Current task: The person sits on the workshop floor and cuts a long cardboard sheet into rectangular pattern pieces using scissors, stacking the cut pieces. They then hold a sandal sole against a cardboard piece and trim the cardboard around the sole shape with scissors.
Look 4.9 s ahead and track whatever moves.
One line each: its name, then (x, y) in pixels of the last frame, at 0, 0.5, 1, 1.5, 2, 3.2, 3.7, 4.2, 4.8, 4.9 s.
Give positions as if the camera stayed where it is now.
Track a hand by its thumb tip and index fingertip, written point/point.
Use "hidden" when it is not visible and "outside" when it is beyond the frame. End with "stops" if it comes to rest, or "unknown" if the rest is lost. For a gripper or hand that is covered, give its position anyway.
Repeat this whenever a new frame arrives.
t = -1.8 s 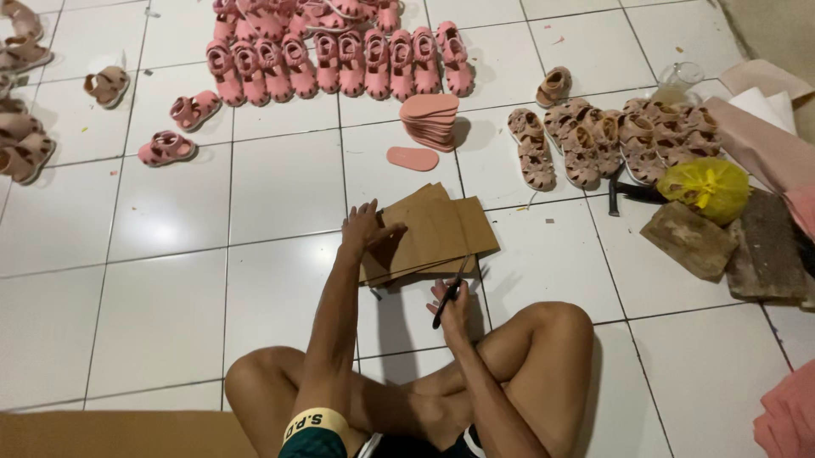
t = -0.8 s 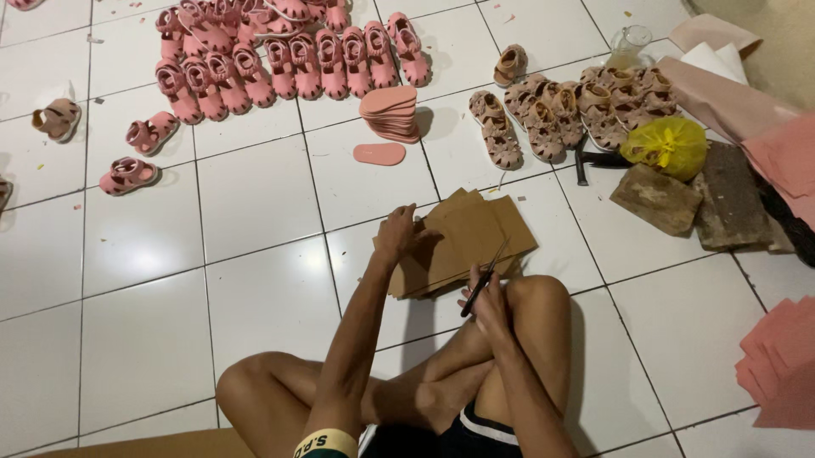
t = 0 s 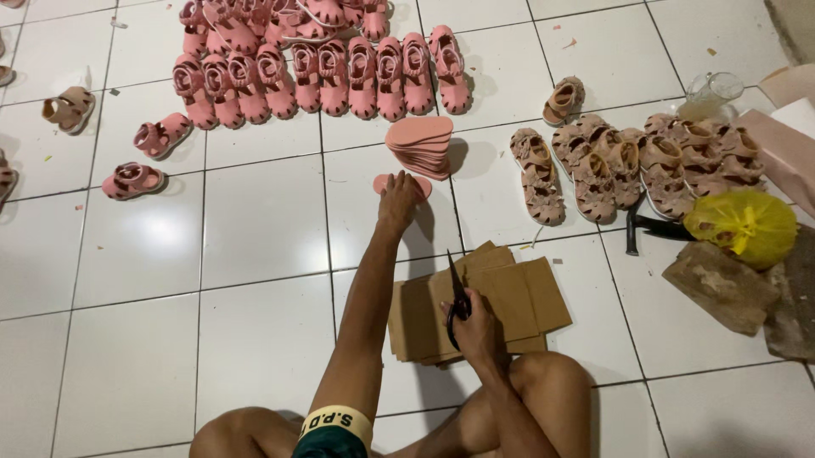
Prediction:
black scissors: (457, 299) (478, 280) (473, 285) (465, 284) (484, 276) (508, 323) (513, 328) (500, 326) (502, 395) (527, 435)
pink sandal insole: (402, 186) (426, 113) (427, 127) (427, 144) (417, 135) stops
cardboard piece with traced outlines: hidden hidden hidden hidden (456, 305) (460, 306) (463, 308) (460, 288) (441, 348) (462, 365)
left hand: (415, 191)/(412, 166) (421, 131)/(411, 127) (433, 145)/(423, 99) (432, 154)/(437, 122) (391, 317)/(372, 301) outside outside outside/(373, 449) (382, 412)/(380, 380) (390, 411)/(390, 376)
right hand: (444, 304)/(460, 294) (463, 278)/(469, 274) (457, 286)/(466, 280) (448, 285)/(459, 278) (467, 270)/(471, 265) (482, 311)/(503, 304) (492, 313)/(513, 306) (472, 316)/(492, 308) (460, 402)/(481, 395) (484, 431)/(501, 428)

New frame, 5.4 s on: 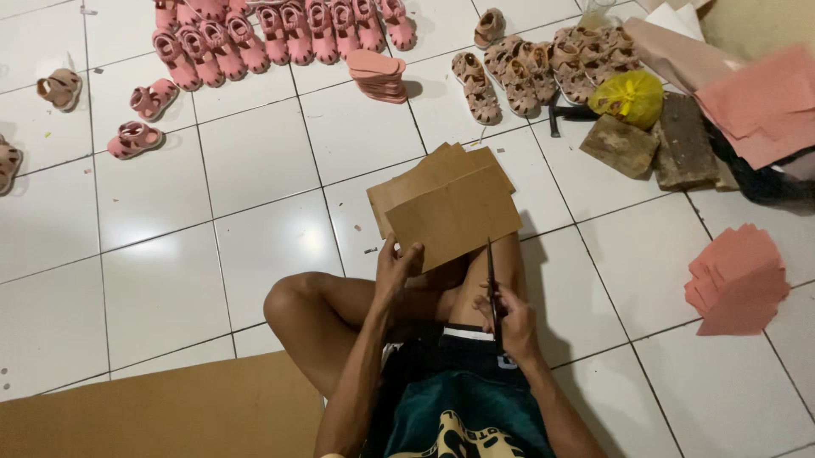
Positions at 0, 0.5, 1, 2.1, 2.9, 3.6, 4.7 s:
black scissors: (494, 298) (445, 284) (428, 267) (458, 285) (487, 331) (533, 185) (610, 111)
cardboard piece with traced outlines: (453, 218) (401, 178) (381, 194) (412, 242) (361, 252) (414, 223) (405, 195)
left hand: (419, 244)/(414, 230) (365, 210)/(355, 190) (353, 273)/(336, 267) (293, 392)/(289, 378) (331, 284)/(337, 275) (377, 257)/(384, 251) (384, 213)/(390, 219)
right hand: (478, 299)/(484, 285) (437, 298)/(437, 281) (417, 275)/(416, 274) (445, 291)/(443, 288) (478, 341)/(481, 320) (516, 187)/(538, 172) (605, 122)/(618, 102)

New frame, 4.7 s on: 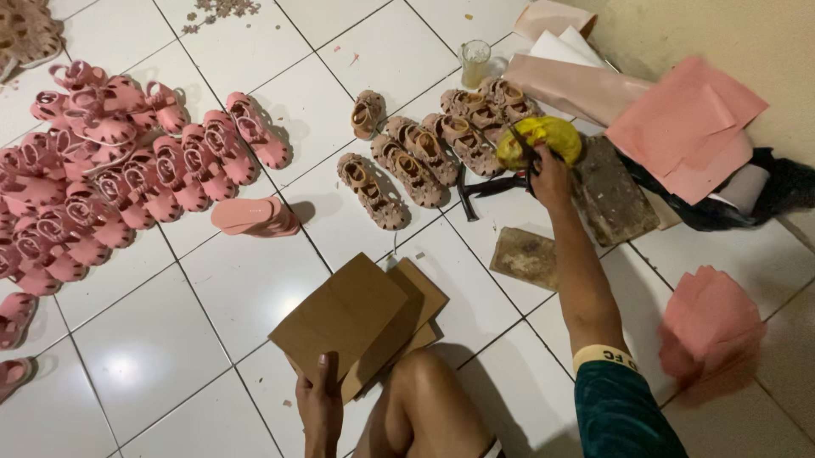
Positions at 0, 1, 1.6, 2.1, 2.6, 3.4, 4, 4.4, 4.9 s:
black scissors: (527, 155) (538, 231) (565, 185) (670, 149) (510, 314) (600, 201) (425, 402) (375, 432) outside
cardboard piece with traced outlines: (340, 318) (340, 333) (379, 319) (363, 327) (364, 330) (348, 332) (305, 346) (280, 390) (270, 407)
yellow plastic bag: (540, 144) (562, 198) (541, 183) (644, 126) (624, 139) stops
small brown stone block: (525, 257) (525, 257) (525, 257) (525, 257) (523, 296) (638, 191) (615, 213) stops
left hand: (320, 356)/(332, 353) (324, 373)/(332, 372) (360, 361)/(367, 362) (343, 372)/(350, 366) (343, 375)/(349, 370) (329, 382)/(333, 378) (294, 408)/(290, 391) (266, 456)/(257, 433) outside/(241, 446)
right hand: (527, 167)/(532, 144) (527, 233)/(551, 222) (561, 182)/(571, 172) (652, 144)/(685, 126) (498, 333)/(513, 294) (588, 209)/(610, 184) (416, 419)/(420, 394) (366, 454)/(367, 428) outside/(334, 450)

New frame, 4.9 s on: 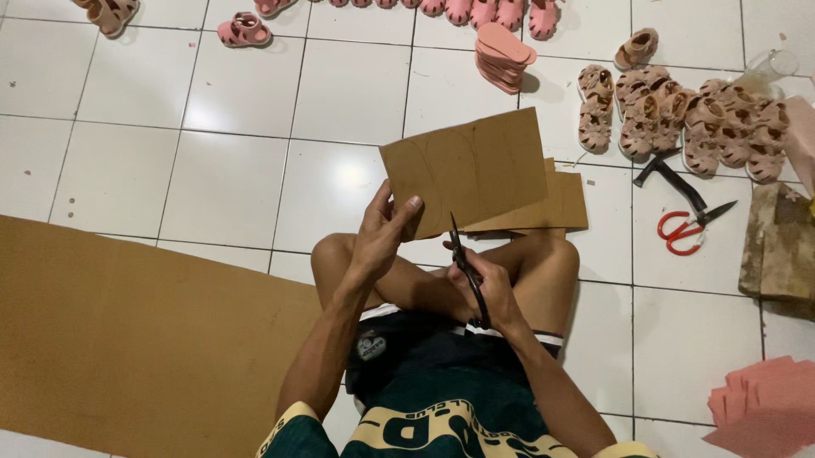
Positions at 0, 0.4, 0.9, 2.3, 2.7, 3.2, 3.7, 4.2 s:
black scissors: (462, 263) (465, 263) (478, 261) (488, 247) (475, 250) (475, 253) stops
cardboard piece with traced outlines: (465, 172) (473, 174) (497, 172) (518, 171) (495, 174) (496, 178) (490, 186) (492, 190)
left hand: (418, 199)/(418, 183) (424, 204)/(426, 189) (450, 194)/(447, 176) (462, 182)/(460, 155) (447, 187)/(445, 173) (446, 194)/(442, 175) (441, 192)/(442, 180) (440, 197)/(438, 187)
right hand: (449, 271)/(448, 245) (449, 269)/(450, 259) (467, 269)/(469, 245) (473, 251)/(488, 221) (459, 254)/(465, 235) (462, 260)/(462, 246) (458, 258)/(462, 260) (460, 265)/(460, 254)

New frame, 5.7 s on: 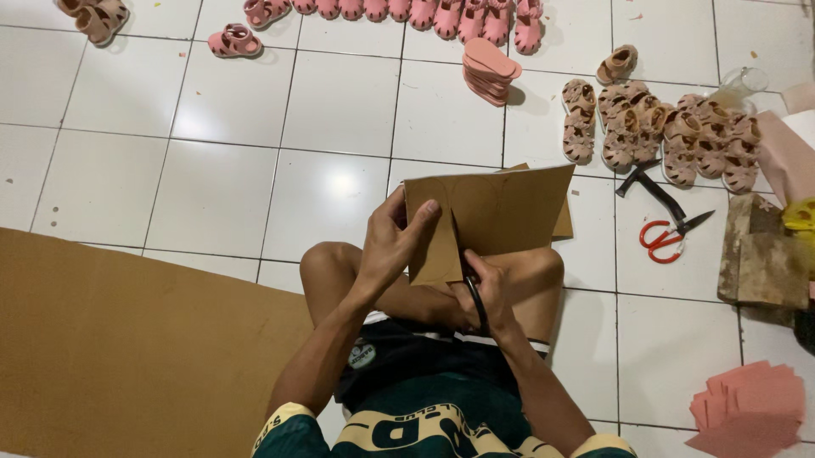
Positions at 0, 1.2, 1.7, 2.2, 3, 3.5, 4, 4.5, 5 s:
black scissors: (469, 277) (469, 284) (472, 284) (469, 279) (469, 265) (468, 265) (466, 264) (468, 261) (459, 239)
cardboard piece with traced outlines: (481, 219) (476, 236) (473, 244) (468, 244) (452, 266) (444, 272) (433, 274) (416, 260) (405, 230)
left hand: (436, 203)/(437, 199) (440, 214)/(437, 219) (443, 220)/(443, 221) (443, 222)/(446, 218) (451, 237)/(451, 235) (453, 240)/(453, 235) (451, 239)/(446, 234) (425, 209)/(439, 206) (434, 221)/(421, 195)
right hand: (449, 272)/(455, 267) (461, 278)/(454, 270) (447, 278)/(454, 261) (444, 277)/(449, 259) (455, 269)/(456, 252) (458, 271)/(457, 255) (455, 273)/(459, 265) (456, 268)/(459, 267) (443, 245)/(447, 243)

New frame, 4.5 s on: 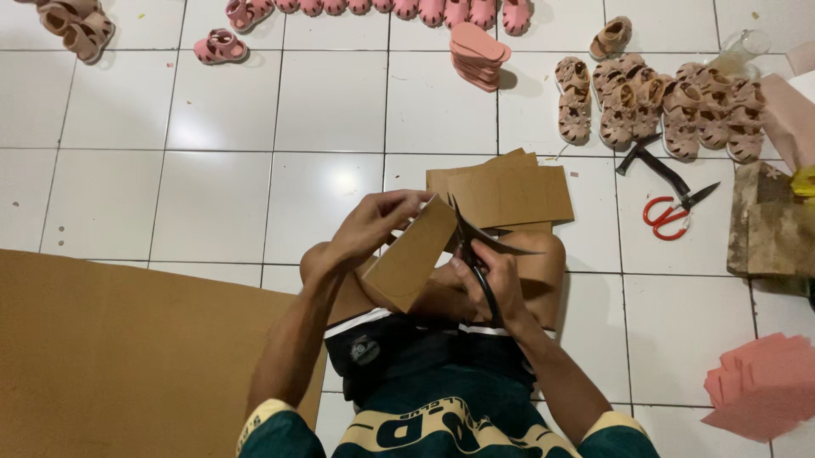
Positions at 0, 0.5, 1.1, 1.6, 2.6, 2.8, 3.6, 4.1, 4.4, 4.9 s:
black scissors: (466, 252) (456, 230) (460, 236) (461, 239) (454, 237) (454, 234) (453, 237) (456, 239) (459, 241) (462, 247)
cardboard piece with traced outlines: (414, 254) (400, 225) (397, 228) (395, 219) (391, 207) (391, 200) (387, 192) (391, 183) (394, 178) (401, 177)
left hand: (419, 203)/(433, 198) (429, 214)/(414, 189) (427, 221)/(417, 189) (420, 214)/(411, 181) (420, 213)/(421, 191) (418, 205)/(420, 205) (419, 211)/(424, 217) (423, 209)/(422, 213) (424, 207)/(425, 205) (425, 212)/(422, 200)
right hand: (455, 259)/(459, 258) (439, 237)/(444, 235) (442, 241)/(446, 236) (441, 243)/(447, 248) (440, 246)/(445, 243) (437, 243)/(439, 240) (440, 248)/(439, 241) (444, 255)/(446, 248) (447, 257)/(449, 253) (448, 261)/(450, 257)

